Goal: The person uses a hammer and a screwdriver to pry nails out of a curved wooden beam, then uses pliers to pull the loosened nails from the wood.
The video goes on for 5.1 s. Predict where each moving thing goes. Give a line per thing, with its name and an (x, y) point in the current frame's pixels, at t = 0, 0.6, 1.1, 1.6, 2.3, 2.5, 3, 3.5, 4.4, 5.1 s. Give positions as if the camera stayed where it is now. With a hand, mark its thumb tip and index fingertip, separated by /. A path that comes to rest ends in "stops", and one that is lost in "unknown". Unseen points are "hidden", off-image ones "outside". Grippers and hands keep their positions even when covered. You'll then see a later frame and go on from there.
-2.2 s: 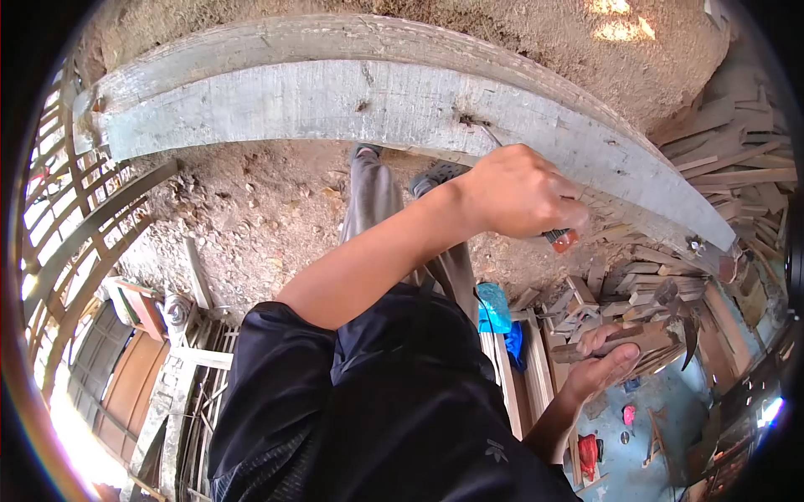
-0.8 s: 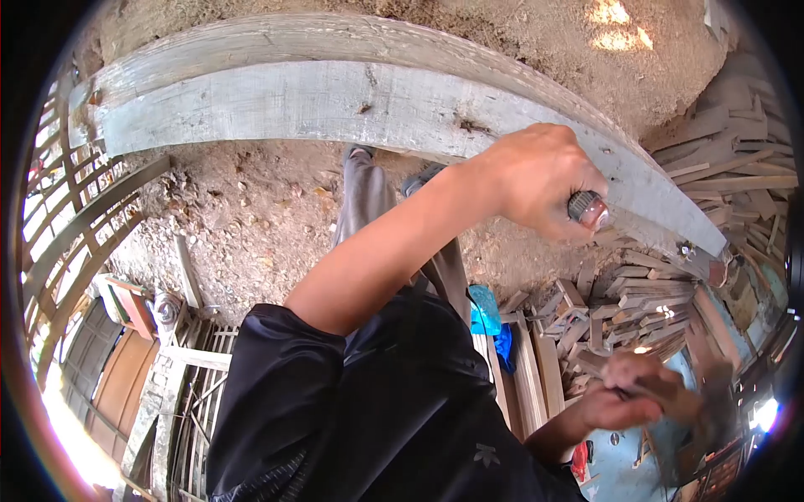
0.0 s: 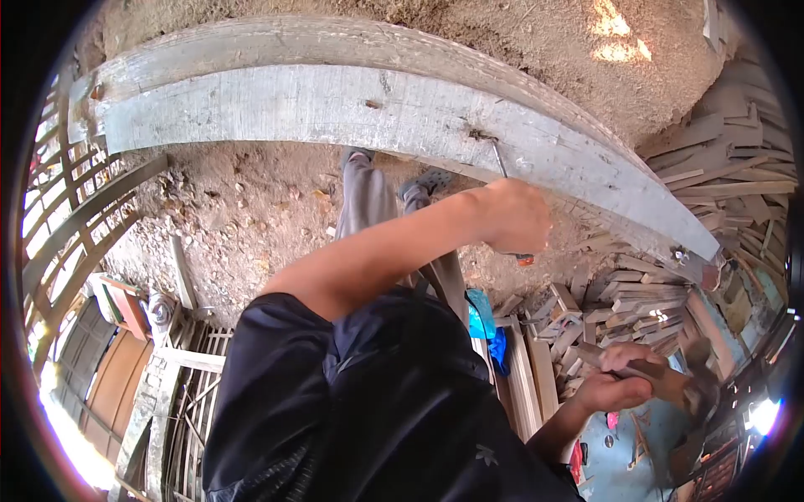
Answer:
screwdriver with black and orange handle: (514, 207) (558, 224) (559, 227) (570, 225) (559, 204) (582, 212) (601, 197) (597, 199) (585, 193) (617, 188)
claw hammer with wooden handle: (663, 380) (642, 364) (646, 357) (630, 311) (624, 365) (630, 365) (643, 352) (649, 346) (663, 302) (687, 351)
left hand: (530, 239)/(520, 230) (570, 248)/(568, 237) (570, 244)/(567, 229) (574, 220)/(568, 210) (549, 246)/(548, 240) (603, 234)/(600, 230) (616, 204)/(605, 190) (618, 191)/(592, 187) (588, 192)/(580, 184) (633, 207)/(643, 177)
right hand: (648, 402)/(648, 353) (625, 380)/(623, 341) (631, 374)/(627, 336) (576, 324)/(593, 310) (607, 375)/(608, 340) (614, 378)/(614, 343) (629, 363)/(622, 332) (634, 358)/(631, 326) (653, 308)/(622, 300) (686, 366)/(673, 332)

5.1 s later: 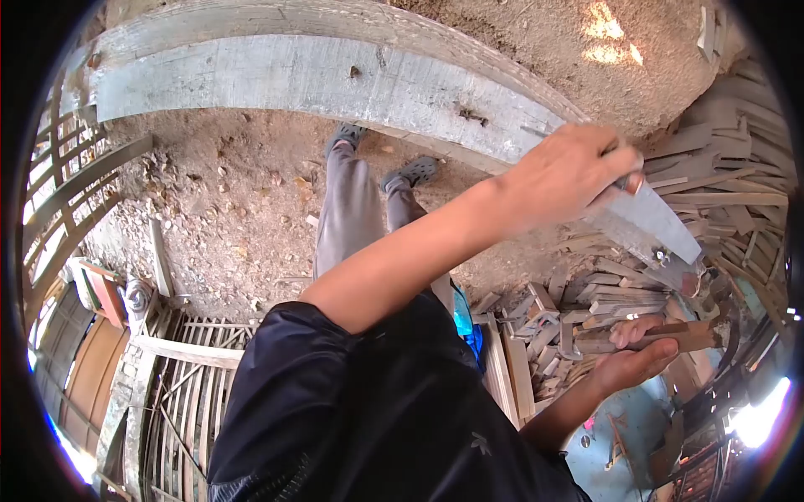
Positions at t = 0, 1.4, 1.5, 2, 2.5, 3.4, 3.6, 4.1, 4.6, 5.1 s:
screwdriver with black and orange handle: (605, 171) (586, 156) (584, 155) (581, 147) (575, 153) (523, 32) (510, 35) (491, 85) (498, 74) (506, 64)
claw hammer with wooden handle: (676, 336) (673, 316) (674, 316) (716, 319) (657, 224) (700, 333) (697, 340) (683, 347) (676, 360) (672, 356)
left hand: (621, 190)/(632, 160) (603, 154)/(589, 141) (602, 153)/(586, 141) (597, 138)/(569, 134) (594, 151)/(569, 147) (551, 41)/(536, 49) (542, 40)/(534, 53) (540, 91)/(514, 95) (592, 46)/(565, 52) (542, 57)/(532, 72)
right hand: (676, 350)/(660, 319) (670, 330)/(658, 296) (669, 331)/(660, 295) (712, 302)/(705, 273) (629, 234)/(622, 231) (705, 344)/(686, 318) (699, 348)/(686, 322) (690, 356)/(674, 331) (680, 366)/(666, 348) (678, 362)/(664, 339)

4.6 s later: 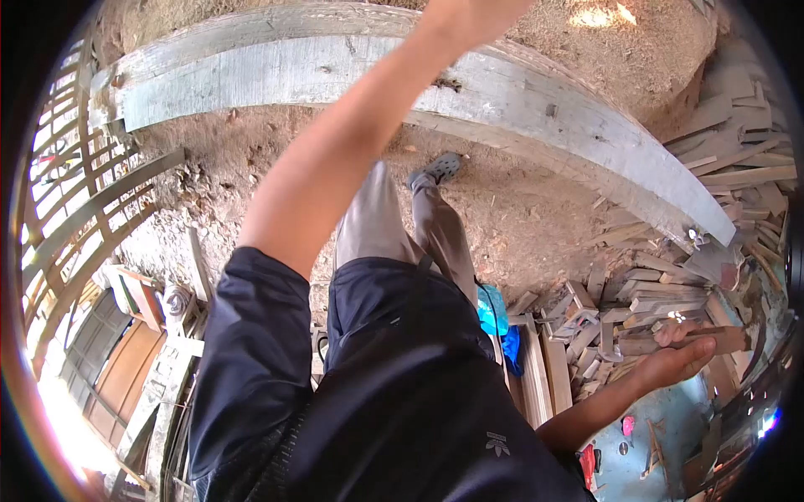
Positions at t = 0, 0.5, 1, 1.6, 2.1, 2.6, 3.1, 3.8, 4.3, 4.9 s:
screwdriver with black and orange handle: (439, 32) (446, 22) (601, 209) (508, 161) (420, 66) (506, 158) (518, 162) (550, 137) (548, 119) (545, 122)
claw hammer with wooden handle: (708, 340) (703, 333) (710, 329) (688, 298) (656, 284) (649, 281) (639, 257) (688, 263) (710, 326) (706, 312)
left hand: outside (480, 7)/(473, 23) (612, 213)/(611, 208) (539, 173)/(525, 157) (442, 79)/(424, 61) (542, 168)/(521, 156) (535, 165)/(531, 159) (562, 145)/(544, 125) (551, 123)/(532, 114) (548, 131)/(537, 117)
right hand: (714, 345)/(697, 326) (710, 339)/(694, 314) (718, 337)/(704, 307) (690, 303)/(681, 277) (652, 289)/(641, 269) (648, 286)/(635, 271) (632, 263)/(620, 252) (687, 294)/(673, 243) (694, 331)/(689, 299) (702, 328)/(687, 266)

